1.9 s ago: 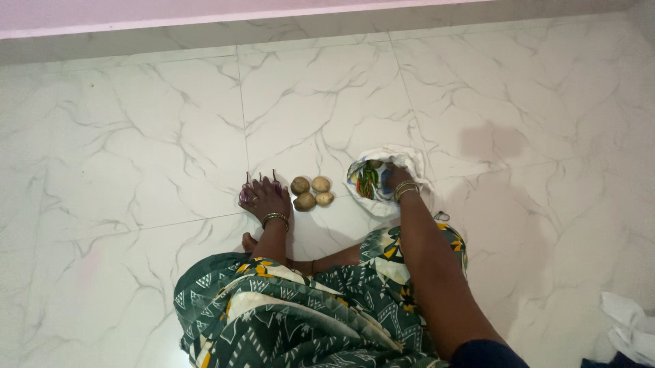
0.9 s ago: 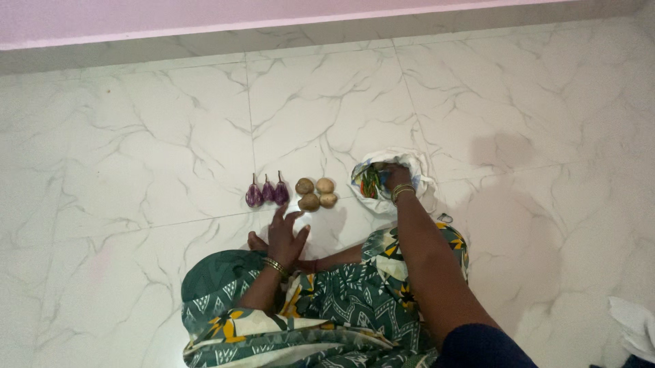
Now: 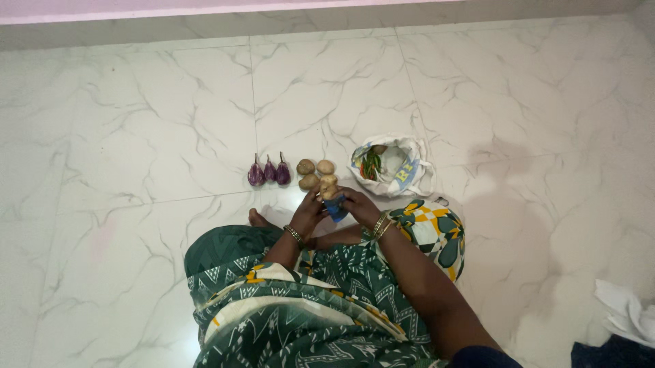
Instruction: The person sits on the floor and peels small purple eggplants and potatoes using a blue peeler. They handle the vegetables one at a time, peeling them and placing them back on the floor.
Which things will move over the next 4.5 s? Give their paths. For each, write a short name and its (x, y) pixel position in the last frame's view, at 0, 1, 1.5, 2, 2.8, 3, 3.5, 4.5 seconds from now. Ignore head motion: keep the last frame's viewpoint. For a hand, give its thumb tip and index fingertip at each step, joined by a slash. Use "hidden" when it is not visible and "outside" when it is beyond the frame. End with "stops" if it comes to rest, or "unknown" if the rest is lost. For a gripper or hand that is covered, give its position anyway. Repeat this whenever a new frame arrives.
blue peeler: (336, 208) (332, 188) (331, 192) (330, 196) (337, 197) (337, 197) (324, 198) (329, 197)
light brown oblong potato: (329, 189) (325, 193) (322, 193) (320, 198) (324, 194) (323, 194) (317, 196) (315, 191)
left hand: (323, 197)/(324, 183) (321, 194)/(325, 184) (320, 195)/(320, 187) (323, 198)/(322, 189) (322, 200)/(319, 188) (322, 201)/(318, 188) (315, 198)/(314, 189) (316, 197)/(310, 190)
right hand: (344, 203)/(336, 195) (337, 197)/(332, 183) (327, 207)/(326, 183) (327, 210)/(325, 190) (328, 209)/(333, 188) (328, 208)/(334, 188) (329, 209)/(323, 187) (333, 202)/(328, 186)

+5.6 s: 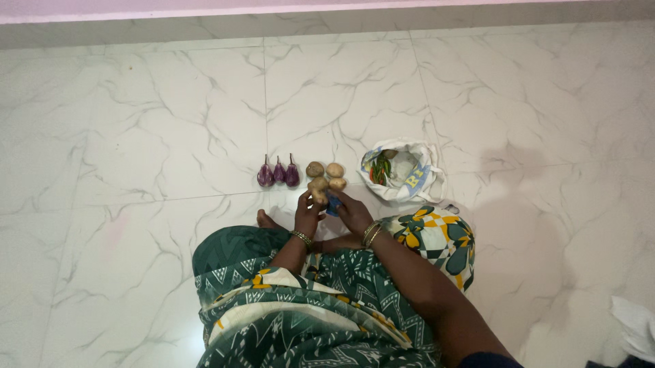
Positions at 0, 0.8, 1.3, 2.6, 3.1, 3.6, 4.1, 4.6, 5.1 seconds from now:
blue peeler: (334, 205) (340, 194) (334, 205) (325, 204) (339, 193) (333, 207) (328, 206) (340, 195) (331, 205)
light brown oblong potato: (318, 195) (337, 206) (318, 194) (319, 198) (336, 206) (319, 194) (322, 204) (336, 205) (317, 194)
left hand: (320, 199)/(314, 191) (336, 213)/(333, 198) (321, 202)/(313, 190) (323, 206)/(317, 193) (336, 213)/(331, 196) (323, 202)/(312, 189) (328, 211)/(324, 197) (335, 213)/(330, 195) (321, 202)/(311, 190)

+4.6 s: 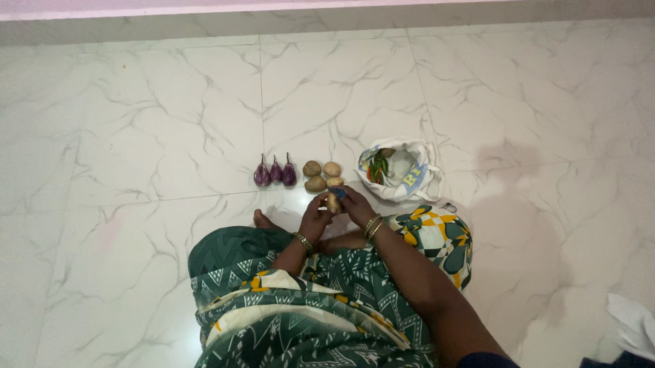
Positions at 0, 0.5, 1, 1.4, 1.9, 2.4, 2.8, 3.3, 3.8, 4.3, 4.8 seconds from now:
blue peeler: (338, 193) (329, 204) (327, 201) (336, 202) (320, 212) (337, 196) (332, 196) (318, 205) (332, 204) (317, 207) (328, 196)
light brown oblong potato: (334, 203) (314, 193) (321, 198) (326, 197) (316, 203) (330, 203) (327, 203) (317, 199) (325, 200) (317, 200) (325, 204)
left hand: (332, 212)/(328, 194) (319, 201)/(308, 188) (326, 207)/(320, 191) (326, 206)/(319, 190) (320, 209)/(316, 194) (328, 211)/(323, 195) (324, 207)/(320, 195) (319, 208)/(317, 196) (325, 207)/(318, 194) (317, 208)/(312, 197) (324, 210)/(320, 197)
right hand: (342, 198)/(334, 189) (334, 210)/(326, 191) (336, 207)/(324, 189) (339, 200)/(333, 187) (332, 215)/(316, 203) (339, 201)/(337, 187) (336, 203)/(333, 191) (331, 210)/(319, 198) (336, 203)/(331, 195) (328, 213)/(317, 200) (334, 201)/(328, 189)

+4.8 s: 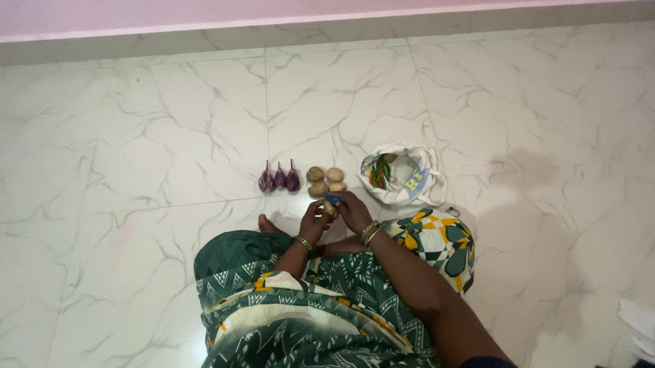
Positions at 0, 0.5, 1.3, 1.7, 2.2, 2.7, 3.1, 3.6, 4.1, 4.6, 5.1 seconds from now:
blue peeler: (333, 199) (331, 208) (332, 201) (335, 206) (325, 207) (324, 208) (334, 198) (331, 207) (322, 210) (337, 196) (339, 199)
light brown oblong potato: (330, 209) (317, 201) (332, 211) (327, 203) (315, 202) (321, 206) (331, 208) (320, 201) (318, 204) (332, 206) (328, 198)
left hand: (329, 214)/(324, 202) (319, 205)/(311, 196) (333, 216)/(327, 203) (326, 210)/(319, 197) (318, 208)/(311, 198) (329, 215)/(323, 203) (331, 215)/(325, 200) (321, 207)/(313, 197) (320, 211)/(314, 199) (330, 213)/(324, 198) (322, 204)/(322, 190)
right hand: (339, 205)/(332, 193) (333, 209)/(330, 196) (339, 205)/(332, 195) (337, 206)/(335, 194) (331, 213)/(324, 201) (332, 212)/(323, 200) (339, 203)/(335, 191) (335, 208)/(332, 194) (331, 215)/(321, 202) (341, 200)/(338, 192) (341, 197)/(334, 192)

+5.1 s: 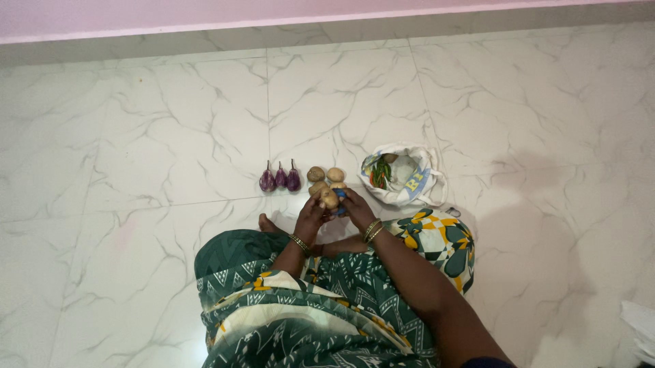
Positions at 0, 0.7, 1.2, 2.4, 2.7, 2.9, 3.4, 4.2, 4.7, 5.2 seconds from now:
blue peeler: (340, 199) (331, 201) (335, 206) (337, 196) (335, 207) (332, 209) (328, 206) (333, 208) (326, 203) (337, 199)
left hand: (323, 204)/(323, 191) (324, 208)/(320, 200) (325, 206)/(322, 197) (332, 214)/(328, 202) (328, 210)/(322, 198) (325, 209)/(317, 199) (330, 214)/(322, 205) (323, 210)/(317, 197) (329, 212)/(322, 203) (331, 213)/(324, 201)
right hand: (342, 197)/(335, 192) (336, 207)/(329, 192) (337, 205)/(338, 193) (339, 203)/(336, 194) (337, 206)/(335, 195) (333, 210)/(332, 198) (335, 211)/(325, 195) (335, 207)/(335, 196) (333, 209)/(326, 195) (340, 203)/(337, 193)

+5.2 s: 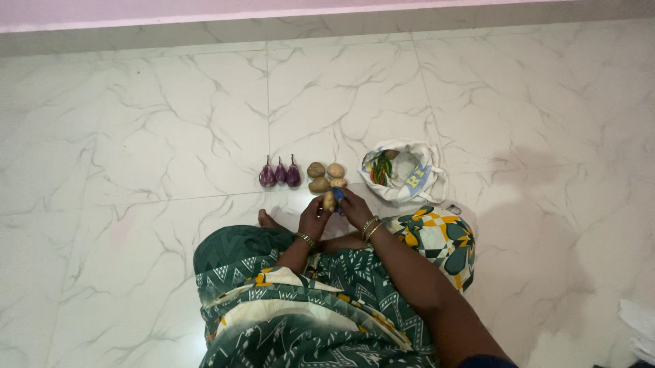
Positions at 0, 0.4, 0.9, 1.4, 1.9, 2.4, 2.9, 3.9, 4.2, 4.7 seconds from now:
blue peeler: (338, 195) (331, 205) (329, 200) (337, 194) (337, 203) (328, 202) (338, 195) (366, 187) (450, 171) (420, 167)
light brown oblong potato: (329, 201) (320, 198) (323, 204) (330, 203) (326, 199) (320, 202) (331, 203) (322, 188) (327, 190) (333, 187)
left hand: (332, 210)/(325, 197) (325, 205)/(317, 194) (330, 210)/(321, 200) (333, 211)/(328, 199) (330, 206)/(323, 194) (326, 207)/(319, 199) (333, 212)/(329, 200) (323, 198)/(315, 184) (324, 200)/(323, 184) (332, 194)/(334, 177)
right hand: (341, 200)/(338, 189) (334, 206)/(331, 193) (334, 206)/(328, 190) (341, 200)/(336, 186) (338, 202)/(336, 193) (335, 208)/(327, 191) (339, 199)/(334, 186) (373, 185)/(367, 176) (459, 176)/(455, 160) (423, 163)/(422, 153)

